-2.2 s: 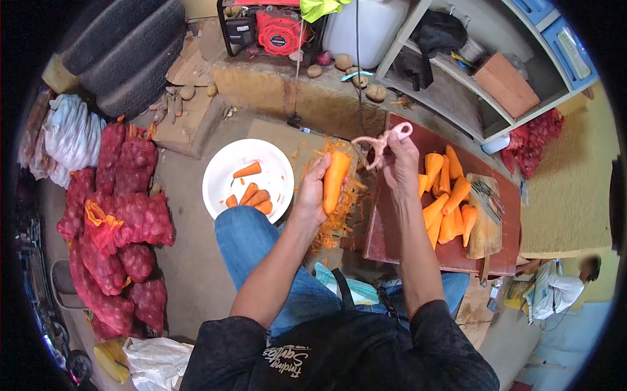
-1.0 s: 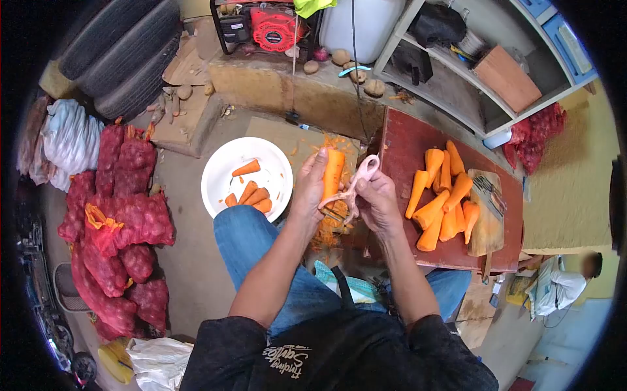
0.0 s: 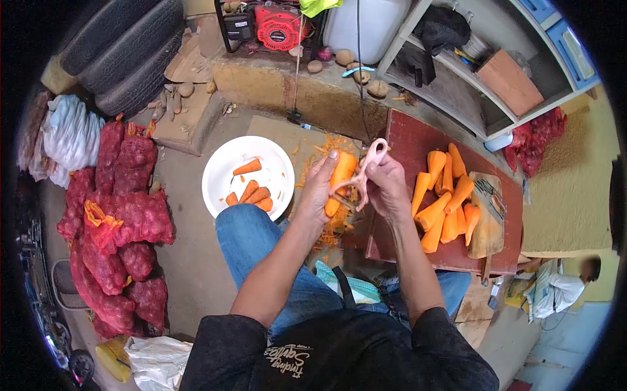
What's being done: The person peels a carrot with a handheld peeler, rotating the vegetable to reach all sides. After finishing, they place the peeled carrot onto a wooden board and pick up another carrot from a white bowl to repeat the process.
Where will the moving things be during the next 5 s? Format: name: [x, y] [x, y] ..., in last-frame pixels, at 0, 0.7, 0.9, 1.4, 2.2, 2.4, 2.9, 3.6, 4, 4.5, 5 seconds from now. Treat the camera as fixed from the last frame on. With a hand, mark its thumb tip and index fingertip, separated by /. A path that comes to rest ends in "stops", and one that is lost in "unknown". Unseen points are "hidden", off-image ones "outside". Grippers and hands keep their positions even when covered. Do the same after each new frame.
pink handheld peeler: [360, 178] [356, 193] [356, 183] [381, 164] [385, 165] [365, 200] [381, 143] [365, 169] [385, 163] [381, 146] [360, 196]
right hand: [374, 162]/[370, 163] [366, 182]/[361, 179] [367, 166]/[362, 164] [395, 150]/[388, 151] [397, 152]/[392, 153] [376, 190]/[369, 187] [390, 133]/[386, 136] [376, 156]/[370, 157] [395, 151]/[390, 152] [391, 139]/[386, 142] [370, 183]/[365, 181]

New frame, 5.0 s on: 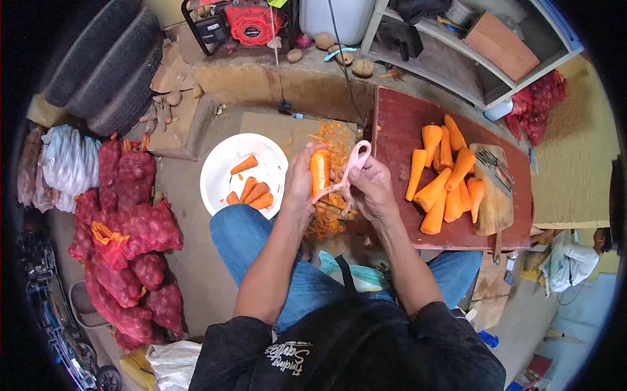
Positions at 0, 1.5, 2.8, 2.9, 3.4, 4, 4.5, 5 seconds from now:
pink handheld peeler: [344, 183] [352, 190] [345, 182] [346, 180] [358, 119] [352, 187] [352, 134] [356, 180]
left hand: [307, 144]/[325, 148] [307, 139]/[322, 149] [307, 141]/[322, 152] [307, 140]/[325, 150] [321, 141]/[334, 151] [306, 138]/[333, 152] [307, 139]/[343, 154] [309, 140]/[340, 156]
right hand: [352, 168]/[347, 166] [362, 180]/[357, 177] [353, 169]/[345, 165] [354, 165]/[346, 160] [369, 108]/[365, 111] [359, 174]/[353, 170] [361, 119]/[354, 120] [365, 168]/[360, 165]

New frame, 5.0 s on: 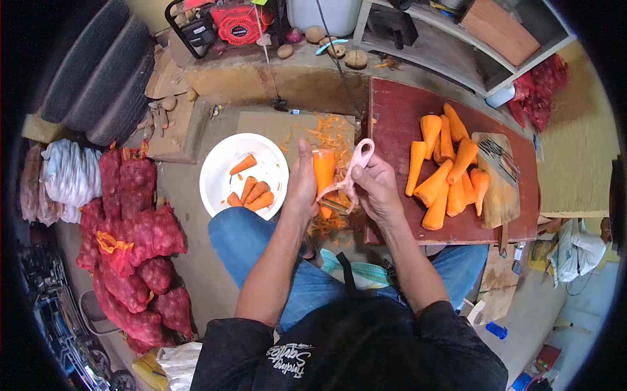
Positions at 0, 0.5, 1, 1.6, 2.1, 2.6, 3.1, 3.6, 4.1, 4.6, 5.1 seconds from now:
pink handheld peeler: [348, 180] [355, 150] [371, 120] [360, 166] [365, 121] [340, 184] [349, 125] [437, 213] [437, 221] [350, 189] [336, 186]
thick orange carrot: [324, 181] [324, 184] [326, 187] [312, 175] [315, 177] [316, 172] [327, 180] [391, 165] [403, 153] stops
left hand: [298, 140]/[332, 154] [297, 143]/[332, 157] [305, 143]/[329, 163] [283, 140]/[320, 149] [289, 140]/[322, 152] [293, 140]/[324, 148] [305, 142]/[333, 155] [397, 152]/[383, 134] [357, 127]/[381, 135] [213, 141]/[206, 131] [253, 192]/[243, 182]
right hand: [357, 166]/[352, 163] [363, 136]/[360, 136] [381, 105]/[377, 109] [374, 152]/[367, 151] [373, 112]/[371, 116] [340, 169]/[339, 170] [359, 109]/[356, 115] [448, 202]/[447, 204] [447, 214]/[444, 214] [352, 182]/[354, 181] [336, 182]/[340, 179]

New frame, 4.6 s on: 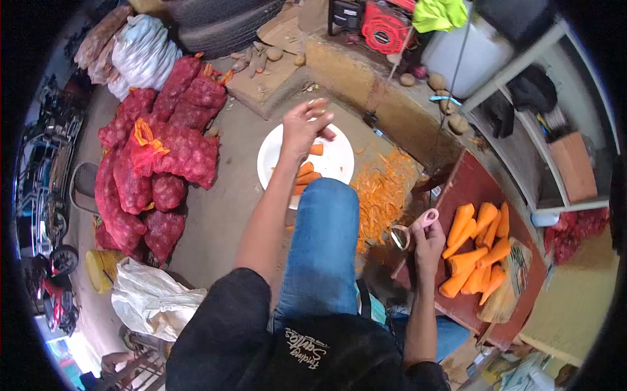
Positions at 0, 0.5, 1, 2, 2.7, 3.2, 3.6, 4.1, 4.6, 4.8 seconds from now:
pink handheld peeler: [411, 229] [401, 219] [403, 218] [416, 222] [446, 206] [413, 225] [412, 217] [415, 210] [465, 191] [416, 224]
long tapered orange carrot: hidden [299, 172] [308, 166] [403, 195] [393, 192] [399, 198] [401, 198] [403, 196] [398, 200] [394, 192]
left hand: [332, 118]/[326, 104] [307, 178]/[303, 164] [313, 171]/[306, 162] [411, 164]/[424, 177] [412, 167]/[409, 165] [412, 167]/[420, 177] [410, 166]/[419, 175] [415, 166]/[424, 176] [413, 168]/[422, 177] [404, 159]/[414, 169]
right hand: [417, 224]/[418, 224] [403, 216]/[406, 216] [404, 216]/[408, 216] [430, 214]/[426, 213] [459, 201]/[454, 203] [427, 218]/[422, 213] [427, 208]/[420, 200] [431, 200]/[424, 194] [482, 187]/[476, 188] [430, 219]/[427, 216]

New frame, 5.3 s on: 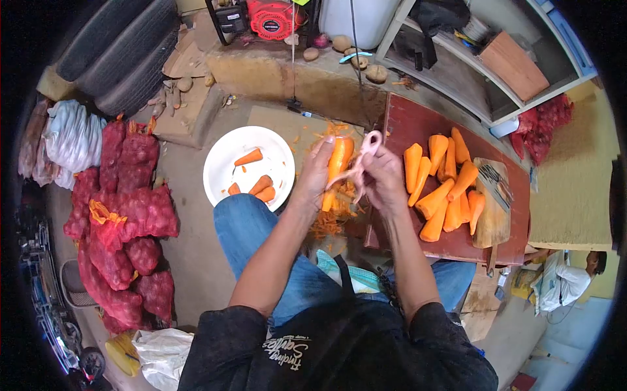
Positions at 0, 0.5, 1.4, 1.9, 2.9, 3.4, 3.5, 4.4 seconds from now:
pink handheld peeler: [357, 169] [388, 148] [387, 119] [356, 192] [362, 185] [384, 146] [374, 176] [368, 139]
left hand: [329, 136]/[344, 142] [327, 136]/[340, 141] [337, 139]/[353, 156] [329, 137]/[346, 149] [330, 137]/[345, 153] [328, 137]/[343, 152] [323, 134]/[338, 147] [327, 140]/[347, 145]
right hand: [366, 152]/[361, 151] [400, 133]/[397, 136] [402, 108]/[396, 111] [367, 178]/[362, 176] [373, 172]/[368, 171] [397, 135]/[393, 136] [388, 163]/[383, 161] [381, 127]/[376, 130]

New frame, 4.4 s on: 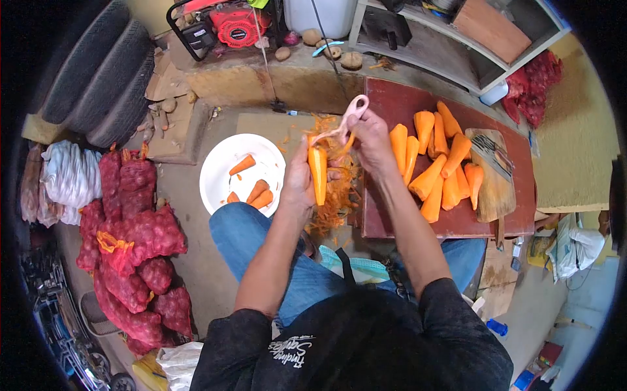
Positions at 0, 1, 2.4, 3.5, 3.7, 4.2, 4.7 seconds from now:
pink handheld peeler: [342, 128] [361, 123] [364, 122] [366, 132] [345, 154] [346, 152] [358, 112]
long tapered orange carrot: [318, 171] [327, 173] [330, 159] [321, 167] stops
left hand: [302, 137]/[324, 138] [325, 137]/[328, 139] [340, 155]/[333, 147] [310, 138]/[326, 144] [306, 137]/[320, 142] [300, 135]/[319, 142] [305, 138]/[325, 146]
right hand: [352, 114]/[349, 118] [371, 106]/[367, 108] [374, 105]/[369, 110] [380, 115]/[372, 122] [357, 134]/[352, 137] [354, 133]/[350, 134] [369, 99]/[364, 103]

